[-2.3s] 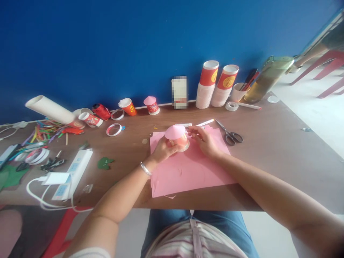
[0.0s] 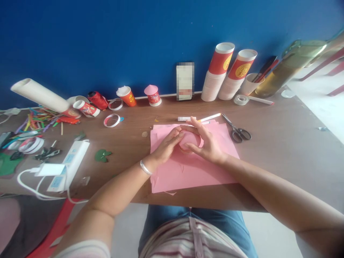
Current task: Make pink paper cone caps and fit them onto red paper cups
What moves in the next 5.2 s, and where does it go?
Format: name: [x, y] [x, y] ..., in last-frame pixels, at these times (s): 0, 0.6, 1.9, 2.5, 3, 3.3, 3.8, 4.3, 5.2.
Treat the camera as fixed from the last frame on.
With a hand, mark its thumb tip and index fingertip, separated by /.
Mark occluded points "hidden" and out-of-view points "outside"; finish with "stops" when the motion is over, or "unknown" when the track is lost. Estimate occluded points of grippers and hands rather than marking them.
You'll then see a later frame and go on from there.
red paper cup with pink cone cap: [188, 141] [187, 142] [189, 142] [190, 140] [190, 142] [190, 143] [189, 142] [182, 131] [139, 105]
right hand: [183, 146]/[190, 115] [183, 145]/[189, 116] [190, 140]/[195, 115] [201, 133]/[200, 111] [186, 145]/[189, 115] [188, 150]/[189, 115] [192, 145]/[189, 114] [197, 127]/[195, 119] [195, 133]/[190, 131]

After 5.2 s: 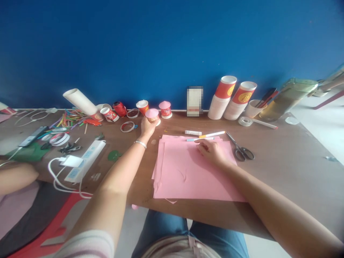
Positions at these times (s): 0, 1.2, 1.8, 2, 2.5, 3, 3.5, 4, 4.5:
red paper cup with pink cone cap: [153, 116] [160, 110] stops
left hand: [159, 121]/[152, 116] [165, 116]/[162, 109] [164, 118]/[160, 113] [161, 120]/[159, 114] [161, 118]/[159, 115] [173, 124]/[173, 123] [220, 111]/[211, 100] [198, 126]/[200, 123] [172, 160]/[177, 150]
right hand: [199, 146]/[195, 144] [198, 148]/[194, 146] [198, 148]/[193, 146] [198, 148]/[194, 147] [198, 148]/[193, 146] [199, 147]/[193, 146] [230, 84]/[231, 70] [206, 118]/[204, 119] [191, 175]/[182, 160]

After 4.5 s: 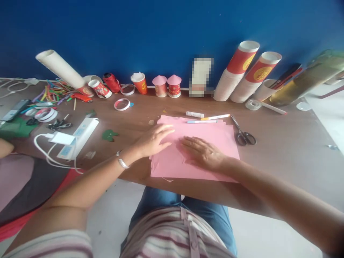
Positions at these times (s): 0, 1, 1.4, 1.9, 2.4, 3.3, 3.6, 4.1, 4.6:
black-handled scissors: [242, 135] [242, 135] [246, 132] [249, 129] [212, 135] [215, 139] stops
red and white ring: [123, 105] [123, 105] [123, 105] [123, 105] [123, 105] [123, 105] [123, 105] [146, 109] [173, 140]
left hand: [170, 142]/[176, 132] [167, 145]/[171, 131] [164, 146]/[168, 136] [188, 158]/[187, 153] [176, 160]/[177, 164] [165, 156]/[167, 157] [143, 117]/[144, 116] [144, 120]/[145, 121] [164, 144]/[168, 142]
right hand: [188, 157]/[180, 142] [245, 144]/[240, 140] [262, 133]/[249, 123] [250, 135]/[241, 123] [205, 136]/[196, 136] [216, 138]/[206, 139] [210, 140]/[202, 138] [211, 138]/[203, 138] [212, 139]/[204, 138]

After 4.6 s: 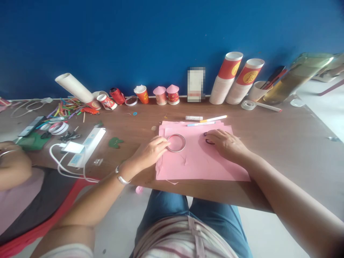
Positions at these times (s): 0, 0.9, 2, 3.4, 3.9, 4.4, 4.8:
left hand: [167, 147]/[170, 145] [167, 148]/[168, 151] [175, 153]/[181, 133] [167, 134]/[171, 127] [162, 136]/[172, 130] [164, 138]/[173, 130] [165, 138]/[174, 130]

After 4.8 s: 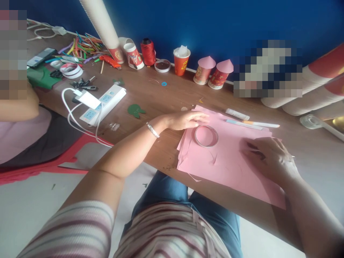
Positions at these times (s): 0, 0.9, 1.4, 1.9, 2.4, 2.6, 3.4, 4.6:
white marker with yellow end: [264, 125] [264, 125] [264, 125] [264, 125] [264, 125] [254, 122] [266, 123] [276, 116]
yellow marker cap: [248, 123] [248, 123] [248, 123] [248, 123] [247, 119] [247, 118] [250, 121] [257, 110]
left hand: [198, 125]/[211, 119] [199, 144]/[215, 126] [198, 143]/[213, 127] [203, 144]/[214, 130] [200, 144]/[214, 127] [200, 143]/[214, 127] [198, 114]/[205, 112] [236, 113]/[242, 103]
right hand: [247, 150]/[246, 143] [247, 150]/[245, 141] [248, 150]/[245, 141] [257, 123]/[251, 119] [247, 117]/[242, 115] [247, 120]/[242, 117] [226, 142]/[219, 140] [276, 120]/[268, 116]

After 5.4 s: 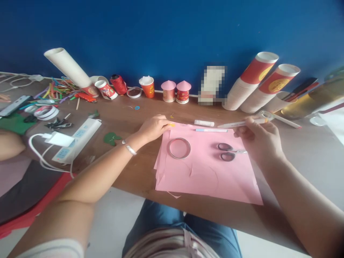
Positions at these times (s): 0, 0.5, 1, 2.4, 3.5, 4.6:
white marker with yellow end: [243, 123] [228, 131] [217, 130] [165, 124] [202, 128] [214, 164]
left hand: [172, 125]/[173, 126] [183, 160]/[191, 145] [195, 188]/[198, 151] [196, 192]/[198, 150] [191, 186]/[196, 154] [191, 179]/[193, 159]
right hand: [245, 118]/[247, 122] [231, 129]/[232, 132] [223, 125]/[223, 132] [165, 122]/[176, 125] [194, 127]/[197, 130] [202, 169]/[199, 167]

